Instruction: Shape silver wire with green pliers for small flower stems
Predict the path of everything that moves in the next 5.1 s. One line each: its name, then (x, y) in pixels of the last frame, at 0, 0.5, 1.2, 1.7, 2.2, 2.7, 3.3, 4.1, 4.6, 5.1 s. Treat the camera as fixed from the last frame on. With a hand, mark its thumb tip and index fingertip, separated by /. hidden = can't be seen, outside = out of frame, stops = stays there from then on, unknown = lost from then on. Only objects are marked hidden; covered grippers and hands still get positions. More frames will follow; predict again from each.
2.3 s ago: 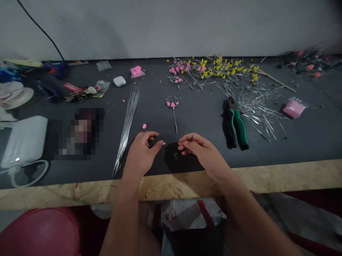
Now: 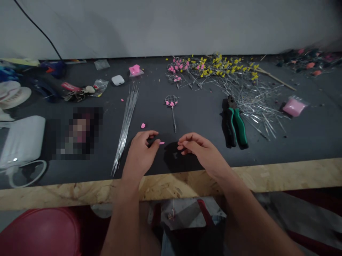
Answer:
small rolled piece of pink clay: (161, 143) (155, 144) hidden hidden (157, 144) (156, 144) (154, 143) (167, 144) (178, 144) (181, 147)
left hand: (157, 140)/(158, 134) (164, 140)/(160, 133) (160, 141)/(158, 133) (158, 141)/(157, 133) (156, 141)/(155, 132) (155, 141)/(155, 132) (157, 142)/(154, 132) (160, 141)/(158, 135) (177, 145)/(174, 137) (181, 151)/(181, 142)
right hand: (183, 141)/(180, 143) (184, 142)/(181, 143) (184, 143)/(181, 143) (184, 142)/(180, 143) (184, 142)/(181, 142) (184, 142)/(180, 143) (183, 142)/(180, 142) (177, 144)/(175, 142) (181, 144)/(179, 146) (183, 145)/(184, 146)

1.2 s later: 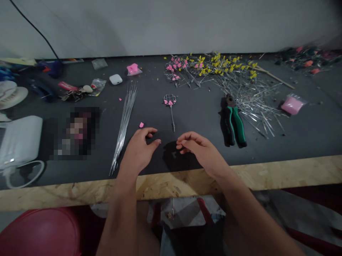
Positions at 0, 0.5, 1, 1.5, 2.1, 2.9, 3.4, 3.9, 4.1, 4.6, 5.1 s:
small rolled piece of pink clay: hidden hidden (156, 143) (155, 143) (153, 143) (165, 143) (176, 143) (179, 146) stops
left hand: (158, 140)/(157, 132) (157, 140)/(156, 133) (154, 141)/(153, 131) (154, 140)/(153, 132) (156, 142)/(152, 132) (158, 140)/(156, 134) (175, 144)/(172, 136) (179, 150)/(179, 141) (180, 150)/(182, 143) (177, 150)/(182, 142) (176, 149)/(180, 143)
right hand: (183, 142)/(179, 142) (182, 141)/(179, 142) (182, 141)/(179, 141) (182, 141)/(179, 142) (182, 141)/(178, 141) (175, 143)/(173, 141) (179, 143)/(178, 145) (181, 144)/(182, 145) (182, 143)/(182, 145) (180, 144)/(180, 149) (181, 143)/(178, 147)

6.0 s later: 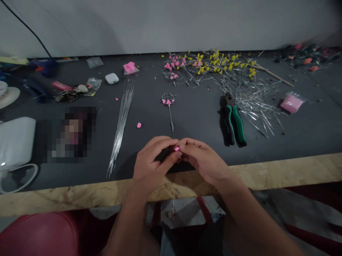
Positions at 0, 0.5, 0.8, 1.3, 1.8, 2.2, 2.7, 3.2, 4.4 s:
small rolled piece of pink clay: (177, 149) (174, 148) (176, 148) (178, 148) (172, 146) (147, 145) (124, 141) (129, 137) (160, 148)
racket-shaped wire ornament with pink flowers: (169, 105) (169, 105) (169, 105) (169, 105) (169, 105) (169, 105) (156, 119) (158, 133) (166, 153)
left hand: (177, 152)/(179, 144) (174, 151)/(177, 145) (174, 151)/(179, 146) (176, 152)/(181, 145) (171, 150)/(174, 146) (149, 146)/(148, 144) (128, 141)/(125, 138) (133, 138)/(130, 134) (160, 149)/(160, 149)
right hand: (178, 147)/(180, 153) (178, 145)/(176, 149) (177, 146)/(175, 151) (179, 145)/(178, 151) (179, 145)/(172, 147) (172, 139)/(168, 130) (176, 150)/(171, 141) (185, 142)/(181, 141) (192, 141)/(186, 142)

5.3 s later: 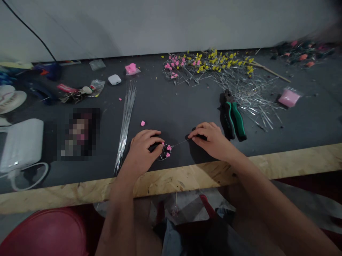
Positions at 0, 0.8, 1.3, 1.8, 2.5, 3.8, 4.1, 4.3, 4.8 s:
racket-shaped wire ornament with pink flowers: (169, 149) (170, 149) (167, 130) (161, 100) (154, 71) (151, 65) stops
small lump of pink clay: (143, 123) (143, 123) (143, 123) (143, 123) (143, 123) hidden (140, 130) hidden hidden
small zip bag of bright pink clay: (131, 69) (131, 69) (131, 69) (131, 69) (131, 69) (125, 69) (128, 65) (141, 85) (182, 125)
left hand: (161, 144)/(164, 144) (162, 144)/(164, 142) (138, 136)/(141, 132) (143, 140)/(147, 136) (155, 141)/(159, 138) (143, 133)/(149, 126) (140, 131)/(145, 127) (140, 129)/(143, 127) (185, 142)/(185, 131)
right hand: (194, 137)/(188, 139) (192, 139)/(189, 139) (192, 135)/(190, 135) (176, 113)/(174, 113) (160, 81)/(159, 84) (128, 71)/(127, 74) (135, 63)/(133, 67) (150, 76)/(149, 83) (185, 136)/(190, 133)

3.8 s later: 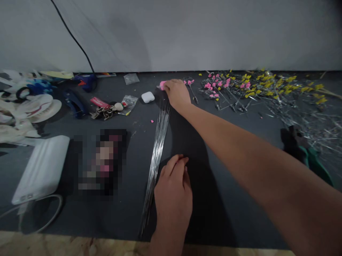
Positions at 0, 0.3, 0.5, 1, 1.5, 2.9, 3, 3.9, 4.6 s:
small zip bag of bright pink clay: (163, 85) (178, 86) (206, 121) (303, 220) (277, 210) (281, 214) (283, 215) (284, 240) (282, 225)
left hand: (181, 169)/(187, 159) (178, 168)/(182, 161) (179, 166)/(181, 160) (284, 236)/(283, 213) (267, 221)/(261, 213) (263, 225)/(269, 238) (267, 225)/(273, 244) (252, 221)/(252, 243) (260, 213)/(256, 195)
right hand: (165, 87)/(163, 89) (186, 84)/(181, 88) (218, 109)/(212, 117) (299, 236)/(298, 224) (286, 223)/(280, 219) (278, 218)/(292, 238) (281, 224)/(291, 242) (271, 228)/outside (259, 216)/(240, 197)

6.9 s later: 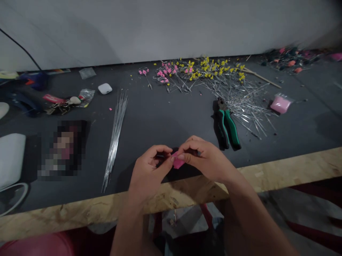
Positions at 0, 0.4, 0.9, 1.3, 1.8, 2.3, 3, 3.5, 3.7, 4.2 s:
small zip bag of bright pink clay: (178, 161) (184, 164) (178, 168) (182, 157) (178, 163) (172, 165) (175, 159) (176, 166) (172, 161) (129, 79)
left hand: (173, 157)/(171, 152) (175, 172)/(176, 164) (175, 164)/(171, 161) (174, 155)/(174, 154) (172, 154)/(171, 156) (168, 154)/(166, 159) (164, 153)/(164, 155) (172, 155)/(171, 158) (155, 150)/(156, 148) (119, 153)/(114, 148)
right hand: (179, 156)/(178, 161) (171, 170)/(171, 174) (172, 161)/(172, 162) (181, 144)/(181, 143) (175, 150)/(177, 153) (170, 153)/(174, 155) (176, 147)/(175, 149) (173, 154)/(173, 155) (171, 147)/(173, 148) (137, 87)/(137, 89)

